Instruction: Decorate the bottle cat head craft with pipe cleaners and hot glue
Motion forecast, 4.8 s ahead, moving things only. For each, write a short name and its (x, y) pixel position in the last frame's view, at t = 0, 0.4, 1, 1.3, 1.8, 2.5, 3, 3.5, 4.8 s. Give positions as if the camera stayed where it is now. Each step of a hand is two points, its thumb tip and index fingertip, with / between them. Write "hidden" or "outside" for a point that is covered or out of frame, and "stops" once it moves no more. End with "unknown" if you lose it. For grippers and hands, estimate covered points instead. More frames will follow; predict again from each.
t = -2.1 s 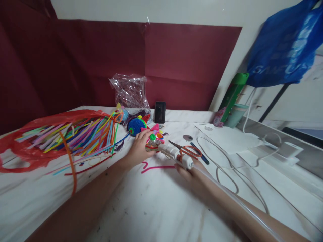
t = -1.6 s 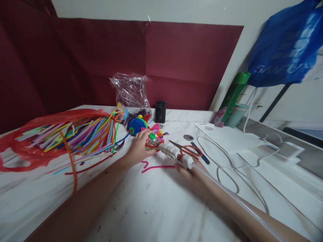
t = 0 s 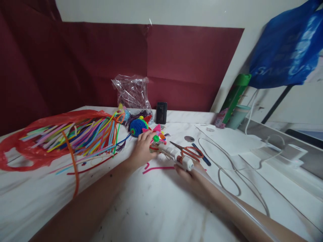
plastic bottle cat head with pink ears: (156, 143) (156, 143) (156, 143) (156, 143) (153, 140) (144, 138) (148, 141) (148, 141) (155, 145)
white hot glue gun: (175, 155) (175, 156) (173, 158) (176, 155) (190, 143) (198, 152) stops
short bent pink pipe cleaner: (148, 165) (148, 165) (148, 165) (148, 165) (148, 165) (148, 165) (148, 165) (143, 165) (157, 149)
left hand: (156, 151)/(157, 134) (155, 150)/(157, 134) (155, 150)/(158, 134) (156, 151)/(157, 134) (154, 148)/(152, 133) (146, 142)/(141, 127) (148, 149)/(147, 133) (149, 149)/(146, 132) (156, 155)/(158, 138)
right hand: (177, 165)/(178, 169) (177, 167)/(180, 172) (176, 166)/(179, 172) (177, 165)/(180, 169) (190, 152)/(190, 154) (171, 160)/(166, 162) (156, 164)/(152, 167) (149, 165)/(148, 168) (162, 149)/(161, 152)

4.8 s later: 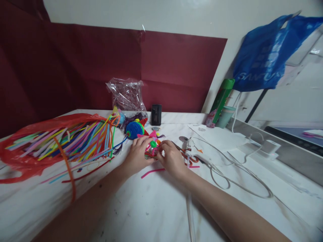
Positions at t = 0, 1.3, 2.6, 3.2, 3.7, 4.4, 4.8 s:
left hand: (154, 157)/(154, 140) (149, 149)/(152, 139) (150, 151)/(154, 138) (150, 151)/(154, 140) (151, 148)/(154, 140) stops

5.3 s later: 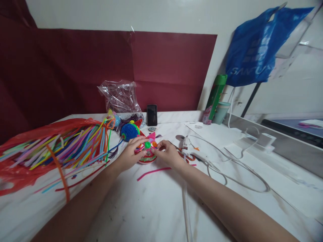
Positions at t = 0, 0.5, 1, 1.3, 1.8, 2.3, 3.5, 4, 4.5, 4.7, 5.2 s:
left hand: (146, 151)/(149, 141) (146, 149)/(149, 141) (147, 149)/(150, 142) (141, 146)/(146, 139) (146, 158)/(137, 137) (146, 158)/(138, 138) (150, 159)/(142, 140) (149, 159)/(141, 140) (148, 157)/(138, 139) (149, 157)/(139, 139) (151, 158)/(142, 140)
right hand: (153, 150)/(158, 150) (153, 151)/(158, 149) (152, 150)/(158, 150) (156, 146)/(159, 148) (156, 153)/(154, 149) (157, 152)/(157, 148) (155, 153)/(154, 157) (155, 153)/(155, 156) (158, 150)/(157, 150) (156, 154)/(153, 155) (156, 155)/(158, 158)

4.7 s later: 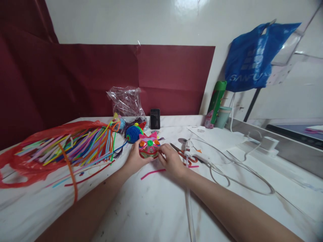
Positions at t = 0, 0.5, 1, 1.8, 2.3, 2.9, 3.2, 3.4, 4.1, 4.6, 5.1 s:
plastic bottle cat head with pink ears: (149, 147) (151, 148) (150, 146) (150, 141) (150, 141) (152, 142) (152, 143) (153, 143) (147, 154) stops
short bent pink pipe cleaner: (152, 150) (155, 153) (155, 154) (155, 152) (155, 150) (157, 146) (155, 149) (155, 144) (150, 157) stops
left hand: (153, 157)/(143, 140) (154, 158)/(146, 140) (152, 157)/(144, 140) (154, 152)/(156, 155) (152, 153)/(154, 148) (153, 150)/(147, 134) (154, 151)/(147, 136) (156, 153)/(146, 136) (147, 164)/(143, 143) (147, 164)/(145, 144) (146, 159)/(145, 145)
right hand: (160, 153)/(156, 154) (159, 155)/(161, 157) (159, 158)/(161, 160) (155, 153)/(157, 157) (155, 153)/(156, 156) (160, 147)/(161, 149) (159, 149)/(159, 150) (160, 147)/(160, 149) (155, 156)/(153, 157) (154, 157)/(153, 160) (154, 157)/(155, 160)

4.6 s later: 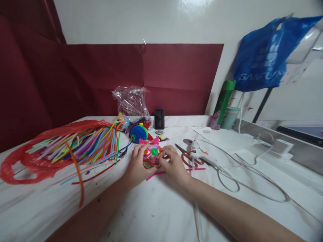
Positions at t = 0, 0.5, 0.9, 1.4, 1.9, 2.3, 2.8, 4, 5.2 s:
short bent pink pipe cleaner: (156, 158) (156, 158) (156, 159) (156, 159) (155, 157) (155, 159) (155, 159) (151, 158) (155, 151)
left hand: (153, 165)/(150, 145) (151, 160)/(150, 145) (152, 160)/(150, 146) (150, 160)/(150, 145) (150, 159)/(149, 145) (150, 161)/(151, 147) (148, 158)/(152, 149) (149, 156)/(147, 147) (145, 152)/(148, 147)
right hand: (160, 158)/(159, 161) (160, 158)/(160, 161) (159, 158)/(161, 161) (160, 159)/(162, 162) (159, 158)/(159, 160) (160, 160)/(160, 162) (160, 161)/(161, 163) (156, 157)/(159, 151) (157, 155)/(159, 160)

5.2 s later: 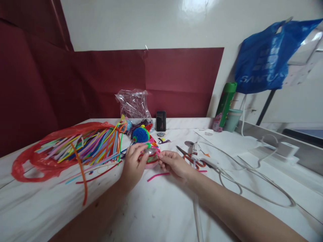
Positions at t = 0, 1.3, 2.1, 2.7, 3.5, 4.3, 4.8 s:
left hand: (147, 153)/(149, 148) (140, 152)/(140, 152) (155, 165)/(153, 148) (153, 160)/(154, 148) (152, 159)/(153, 149) stops

